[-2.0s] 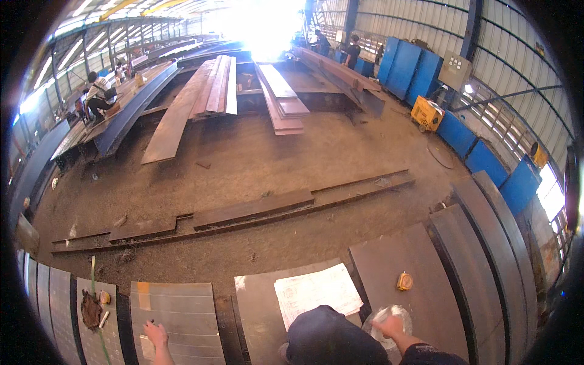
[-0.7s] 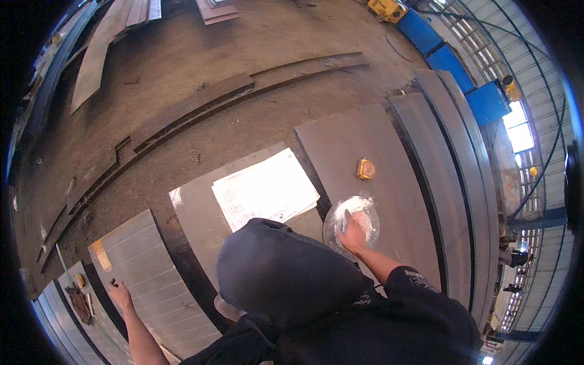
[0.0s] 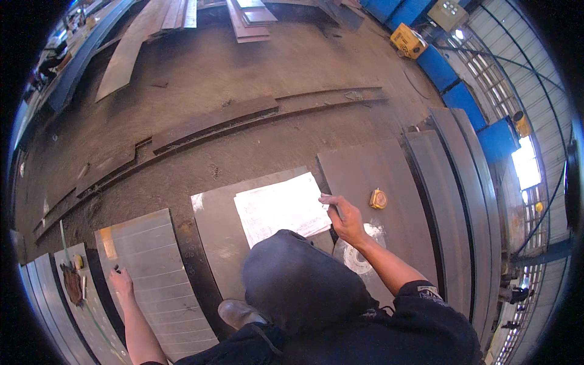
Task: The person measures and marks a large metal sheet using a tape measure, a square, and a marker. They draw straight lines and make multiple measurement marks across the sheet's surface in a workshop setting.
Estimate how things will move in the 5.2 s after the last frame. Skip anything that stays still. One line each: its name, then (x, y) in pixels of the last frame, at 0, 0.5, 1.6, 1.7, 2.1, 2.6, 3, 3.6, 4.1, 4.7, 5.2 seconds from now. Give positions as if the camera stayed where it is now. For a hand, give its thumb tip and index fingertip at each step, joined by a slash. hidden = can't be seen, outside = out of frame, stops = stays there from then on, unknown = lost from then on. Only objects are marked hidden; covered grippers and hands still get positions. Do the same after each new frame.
white chalk stick: (326, 197) (276, 167) (242, 159) (244, 158) (207, 155) (214, 100) (261, 0) (166, 65) (122, 118) (92, 187) (79, 266)
left hand: (123, 270)/(115, 266) (131, 250)/(122, 246) (130, 267)/(124, 262) (127, 283)/(121, 280) (108, 325)/(99, 321) (131, 302)/(123, 312) (165, 264)/(157, 296) (169, 254)/(163, 288) (145, 254)/(145, 273) (200, 230)/(202, 238) (180, 262)/(181, 270)
right hand: (328, 208)/(326, 200) (283, 179)/(285, 175) (246, 157)/(249, 152) (249, 158)/(253, 153) (211, 152)/(214, 150) (217, 94)/(220, 95) outside/(266, 1) (185, 72)/(187, 70) (125, 117)/(126, 118) (138, 156)/(140, 149) (84, 263)/(78, 264)

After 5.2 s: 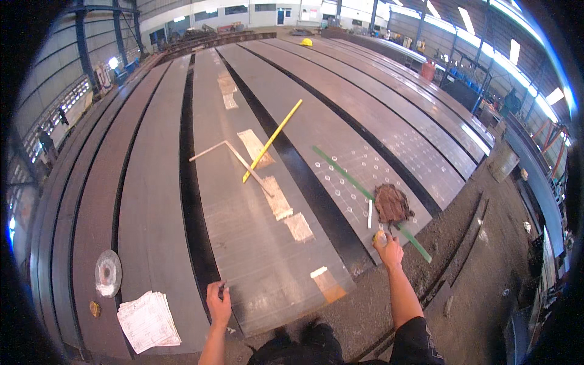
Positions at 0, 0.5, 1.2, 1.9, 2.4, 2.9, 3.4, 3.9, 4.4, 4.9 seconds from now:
white chalk stick: (382, 237) (380, 237) (347, 268) (364, 261) (358, 268) (363, 266) (319, 299) (302, 304) stops
yellow tape measure: (379, 239) (376, 238) (346, 275) (363, 266) (358, 273) stops
left hand: (225, 290)/(223, 283) (273, 291)/(270, 288) (250, 316)/(248, 317) (234, 323)/(229, 319) stops
right hand: (374, 245)/(386, 237) (367, 247)/(377, 239) (355, 284)/(346, 266) (371, 276)/(363, 259) (364, 284)/(359, 262) (366, 281)/(361, 262) (323, 302)/(325, 299) (305, 309)/(310, 309) stops

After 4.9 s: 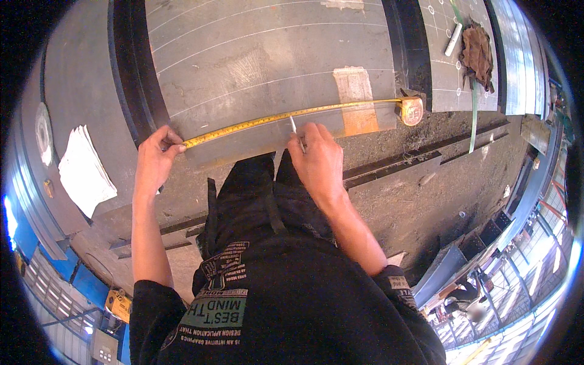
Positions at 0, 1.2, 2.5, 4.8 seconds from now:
white chalk stick: (294, 125) (413, 6) outside outside
yellow tape measure: (412, 110) outside outside outside
left hand: (180, 148)/(175, 145) (130, 50)/(126, 49) outside outside
right hand: (297, 141)/(304, 139) (398, 22)/(405, 4) outside outside

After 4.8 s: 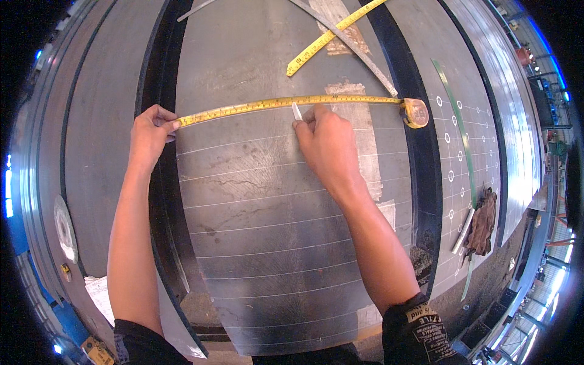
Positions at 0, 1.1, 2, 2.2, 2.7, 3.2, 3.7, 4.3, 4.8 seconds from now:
white chalk stick: (297, 112) (345, 129) (473, 151) (466, 159) (447, 219) (409, 231) (464, 210) (464, 275) (480, 295)
yellow tape measure: (414, 112) (414, 112) (466, 151) (462, 159) (473, 166) stops
long green straightedge strip: (471, 173) (471, 173) (471, 173) (471, 173) (471, 173) (471, 173) (471, 173) (491, 235) (447, 295)
left hand: (176, 123)/(173, 121) (175, 123)/(173, 121) (119, 255)/(111, 240) (138, 297)/(130, 286) (167, 346)/(163, 338) (178, 353)/(177, 351) (200, 325)/(200, 325) (198, 314)/(196, 315) (215, 333)/(214, 332)
right hand: (300, 123)/(310, 123) (361, 148)/(368, 133) (458, 152)/(471, 142) (456, 161)/(472, 152) (436, 226)/(453, 210) (392, 245)/(404, 233) (459, 221)/(463, 215) (461, 277)/(464, 276) (476, 297)/(476, 293)

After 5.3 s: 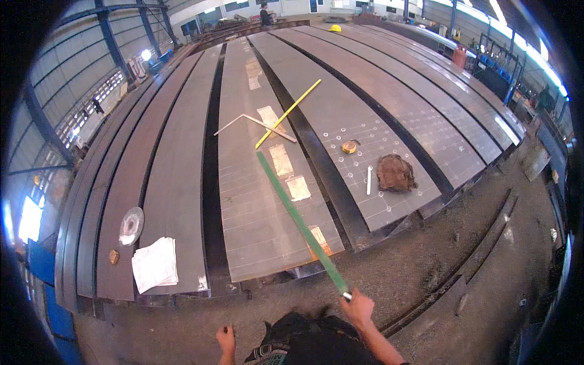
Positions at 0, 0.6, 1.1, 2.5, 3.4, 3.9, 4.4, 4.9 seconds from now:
white chalk stick: (348, 297) (300, 301) (287, 291) (274, 275) (281, 287) stops
long green straightedge strip: (303, 228) (276, 235) (263, 245) (241, 248) (269, 240) (275, 238) stops
left hand: (230, 324)/(230, 328) (232, 208)/(229, 209) (241, 156)/(248, 150) (240, 141)/(244, 136) (251, 156)/(256, 151) stops
right hand: (342, 298)/(354, 296) (293, 302)/(306, 301) (283, 285)/(296, 281) (277, 272)/(286, 265) (282, 284)/(290, 277) stops

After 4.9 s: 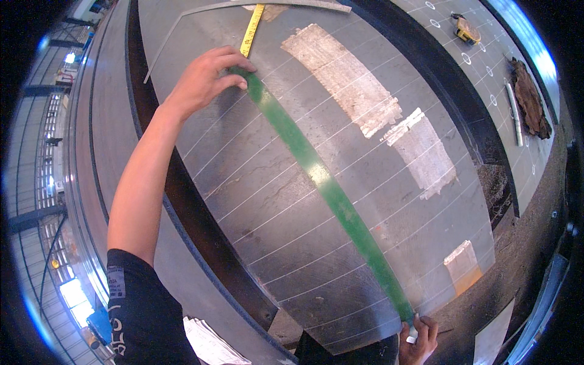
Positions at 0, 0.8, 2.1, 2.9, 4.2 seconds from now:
white chalk stick: (412, 339) (399, 335) (398, 331) (403, 332) (403, 323)
long green straightedge strip: (330, 192) (354, 238) (355, 248) (339, 210) (346, 214)
left hand: (242, 83)/(248, 68) (246, 90)/(228, 67) (241, 82)/(224, 61) (263, 106)/(241, 74) (306, 163)/(271, 116)
right hand: (408, 330)/(416, 321) (396, 325)/(410, 312) (396, 322)/(410, 312) stops

